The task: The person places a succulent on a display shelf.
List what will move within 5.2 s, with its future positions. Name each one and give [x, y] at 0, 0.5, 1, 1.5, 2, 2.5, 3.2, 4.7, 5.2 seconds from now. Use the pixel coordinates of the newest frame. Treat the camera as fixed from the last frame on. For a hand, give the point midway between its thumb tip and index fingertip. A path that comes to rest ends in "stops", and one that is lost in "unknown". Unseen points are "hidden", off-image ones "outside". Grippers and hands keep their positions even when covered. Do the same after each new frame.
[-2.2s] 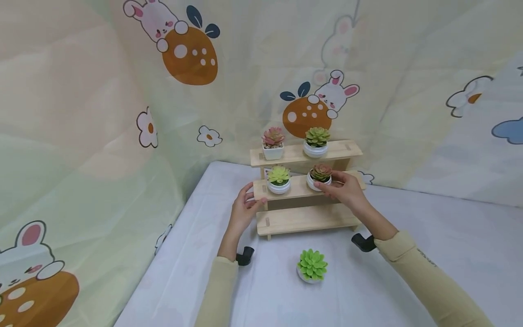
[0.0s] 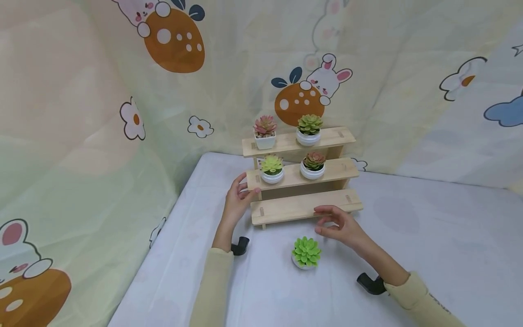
bright green succulent in round white pot: [306, 253] [306, 253] [306, 253] [307, 253] [308, 239] [307, 219] [304, 204] [298, 201] [296, 201]
right hand: [317, 220] [309, 249] [306, 257] [305, 258] [306, 243] [304, 222] [304, 207] [300, 202] [298, 203]

